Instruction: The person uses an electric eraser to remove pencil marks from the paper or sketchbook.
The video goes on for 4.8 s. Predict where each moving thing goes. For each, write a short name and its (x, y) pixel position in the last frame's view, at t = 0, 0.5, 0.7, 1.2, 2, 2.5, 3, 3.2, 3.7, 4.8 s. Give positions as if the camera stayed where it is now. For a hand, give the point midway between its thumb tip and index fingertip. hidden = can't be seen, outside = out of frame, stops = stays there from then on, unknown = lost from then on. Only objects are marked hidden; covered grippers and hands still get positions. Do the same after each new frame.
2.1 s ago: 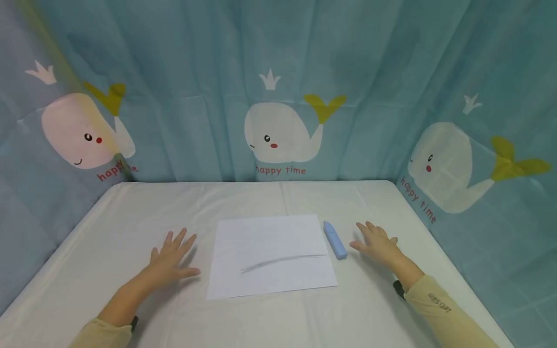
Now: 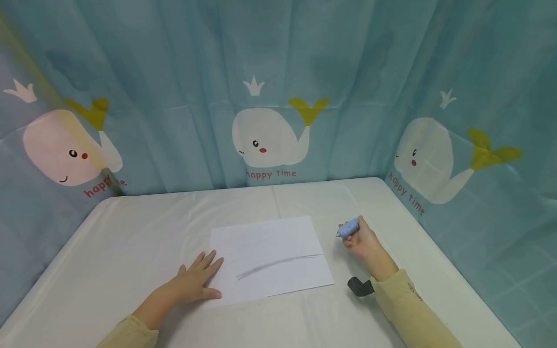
light blue electric eraser: (349, 228) (351, 225) (351, 229) (353, 233) (345, 239) (341, 241) (341, 237) (343, 236) (341, 239) (338, 239)
right hand: (348, 220) (345, 220) (341, 223) (339, 228) (327, 242) (324, 247) (324, 245) (325, 245) (324, 249) (322, 249)

